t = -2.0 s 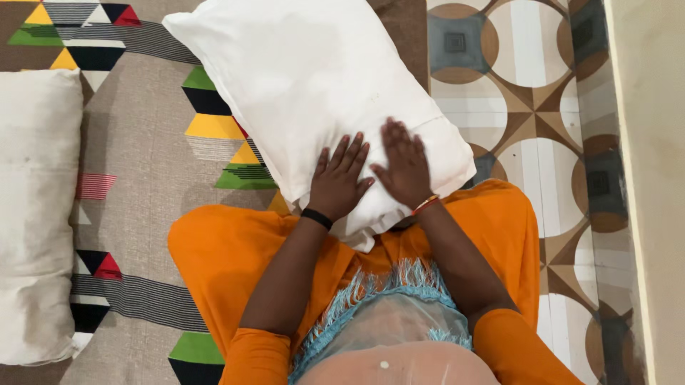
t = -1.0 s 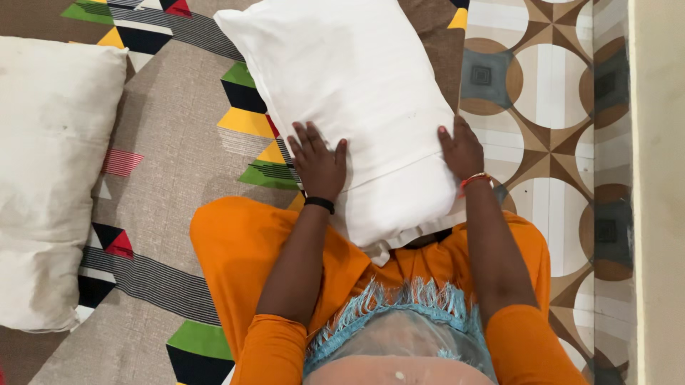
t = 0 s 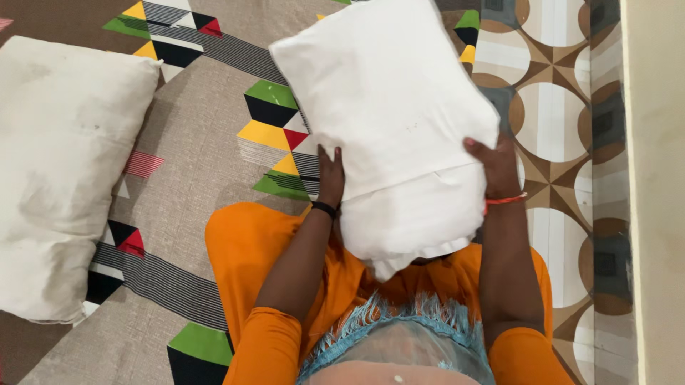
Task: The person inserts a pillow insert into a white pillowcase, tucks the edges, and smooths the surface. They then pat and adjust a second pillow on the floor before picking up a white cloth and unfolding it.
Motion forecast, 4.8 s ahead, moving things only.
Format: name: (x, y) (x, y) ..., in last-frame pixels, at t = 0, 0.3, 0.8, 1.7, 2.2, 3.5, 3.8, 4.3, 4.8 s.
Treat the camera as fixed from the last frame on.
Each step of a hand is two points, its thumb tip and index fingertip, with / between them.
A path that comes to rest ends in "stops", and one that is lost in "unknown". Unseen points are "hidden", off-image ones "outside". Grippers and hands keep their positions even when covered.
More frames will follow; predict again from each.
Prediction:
pillow in white pillowcase: (393, 126) (471, 125) (369, 146) (369, 153) (392, 101) (369, 112) stops
left hand: (337, 150)/(319, 147) (401, 188)/(398, 179) (314, 125)/(326, 123) (336, 145)/(305, 106) (351, 118)/(313, 93) (390, 177)/(386, 144) (386, 187)/(382, 155) (384, 189)/(383, 159) (395, 215)/(403, 181)
right hand: (465, 142)/(469, 122) (500, 125)/(533, 105) (356, 190)/(347, 155) (438, 146)/(434, 156) (449, 110)/(468, 91) (399, 158)/(398, 128) (381, 148)/(380, 116) (394, 95)/(405, 72) (348, 147)/(343, 119)

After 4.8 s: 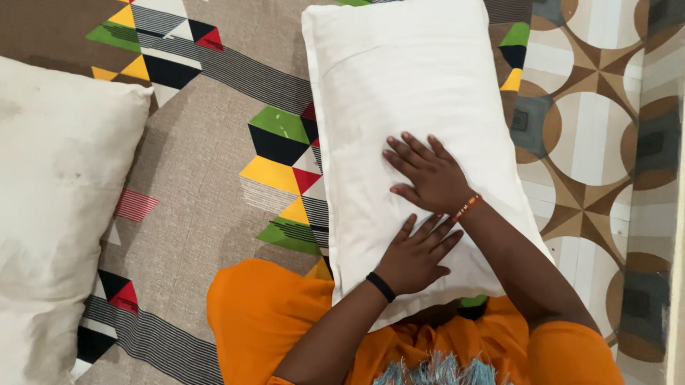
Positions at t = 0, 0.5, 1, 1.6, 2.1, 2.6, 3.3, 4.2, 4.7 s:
left hand: (446, 271)/(458, 232) (446, 270)/(458, 230) (446, 276)/(460, 235) (445, 272)/(459, 232) (457, 263)/(461, 220) (438, 219)/(414, 179) (457, 230)/(446, 185) (390, 175)/(368, 148) (477, 244)/(472, 198)
right hand: (392, 188)/(388, 153) (382, 110)/(387, 72) (382, 169)/(377, 121) (366, 104)/(368, 59) (440, 133)/(450, 94) (439, 185)/(453, 145) (424, 252)/(442, 217) (388, 249)/(412, 208) (518, 204)/(560, 190)

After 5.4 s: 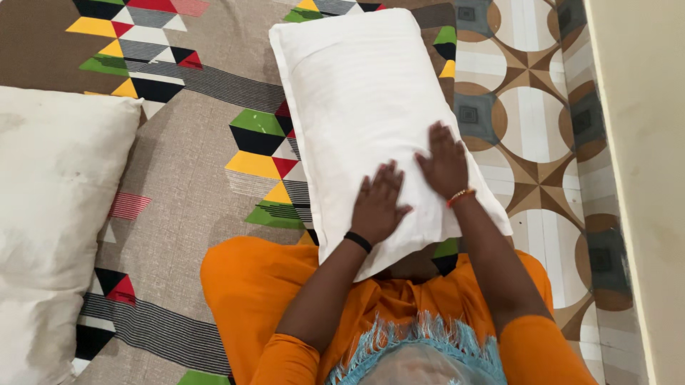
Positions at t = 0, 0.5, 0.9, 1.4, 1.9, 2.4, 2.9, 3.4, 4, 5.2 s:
pillow in white pillowcase: (377, 134) (377, 134) (374, 140) (387, 125) (365, 102) (332, 92) (339, 100) (328, 91) (319, 49) (343, 65)
left hand: (410, 207)/(398, 172) (380, 180)/(355, 152) (336, 167)/(303, 162) (361, 160)/(343, 159) (355, 155)/(338, 144) (369, 162)/(335, 150) (368, 166)/(328, 152) (374, 172)/(342, 149) (381, 170)/(353, 144) (401, 206)/(394, 180)
right hand: (415, 154)/(434, 122) (415, 169)/(433, 142) (419, 179)/(432, 151) (453, 134)/(467, 137) (465, 94)/(465, 91) (367, 156)/(378, 123) (374, 214)/(375, 187) (371, 203)/(371, 173) (361, 144)/(356, 126) (405, 200)/(416, 173)

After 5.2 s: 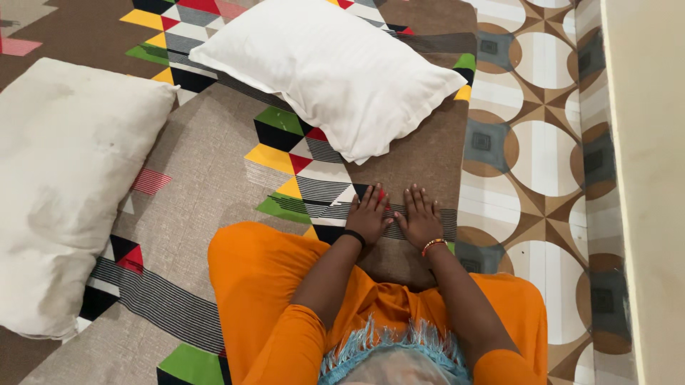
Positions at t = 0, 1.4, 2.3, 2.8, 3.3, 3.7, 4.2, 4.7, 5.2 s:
cream pillow insert: (66, 195) (66, 195) (57, 187) (152, 141) (227, 98) (417, 98) (389, 158) (394, 155) (394, 155)
left hand: (392, 219)/(387, 194) (287, 163)/(281, 158) (106, 178)/(91, 171) (148, 116)/(139, 108) (195, 41)/(188, 35) (353, 10)/(350, 10) (328, 110)/(314, 107) (389, 204)/(386, 170) (389, 201)/(386, 170)
right hand: (396, 214)/(408, 190) (393, 212)/(402, 188) (392, 205)/(402, 182) (388, 202)/(396, 181) (383, 192)/(392, 172) (481, 168)/(462, 144) (432, 155)/(443, 142) (383, 256)/(388, 218) (415, 163)/(438, 135)

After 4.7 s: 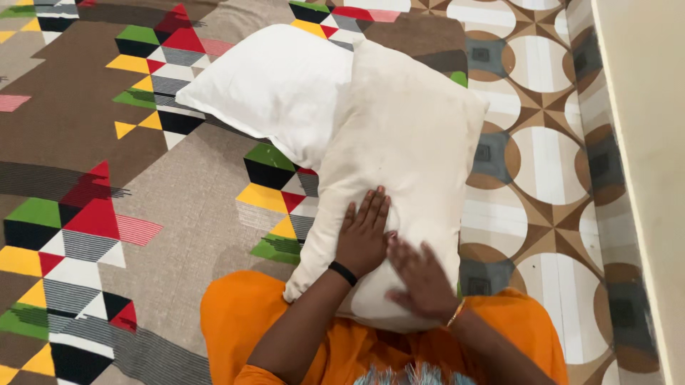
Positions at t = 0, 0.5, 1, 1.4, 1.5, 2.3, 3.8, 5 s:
left hand: (393, 234)/(386, 198) (392, 230)/(386, 197) (390, 223)/(384, 191) (388, 224)/(376, 191) (384, 221)/(373, 189) (375, 225)/(360, 196) (387, 229)/(374, 199) (387, 240)/(384, 213)
right hand: (391, 289)/(393, 248) (418, 185)/(440, 154) (379, 291)/(376, 255) (395, 160)/(414, 123) (387, 184)/(401, 144) (384, 99)/(397, 73) (406, 159)/(419, 129) (414, 158)/(431, 131)

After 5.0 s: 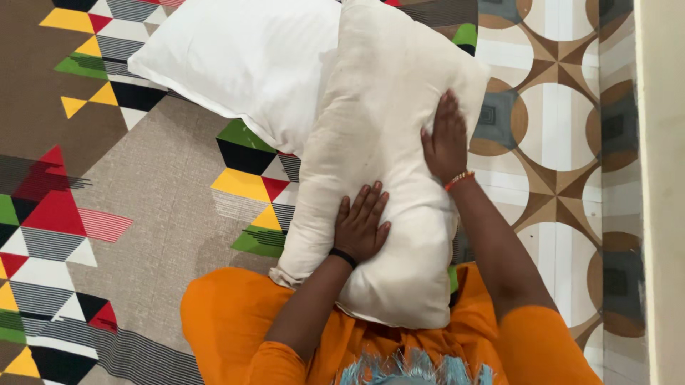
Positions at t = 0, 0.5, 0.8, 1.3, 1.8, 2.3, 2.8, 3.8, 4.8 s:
left hand: (386, 221)/(385, 192) (399, 208)/(397, 178) (403, 238)/(398, 205) (401, 229)/(388, 197) (370, 201)/(347, 167) (411, 225)/(408, 190) (397, 210)/(394, 181) (364, 199)/(359, 172) (378, 191)/(369, 166)
right hand: (422, 128)/(446, 95) (375, 258)/(396, 214) (403, 241)/(412, 206) (406, 236)/(414, 204) (400, 239)/(409, 208) (417, 208)/(421, 176) (384, 299)/(375, 271) (367, 196)/(363, 159) (400, 127)/(414, 88)

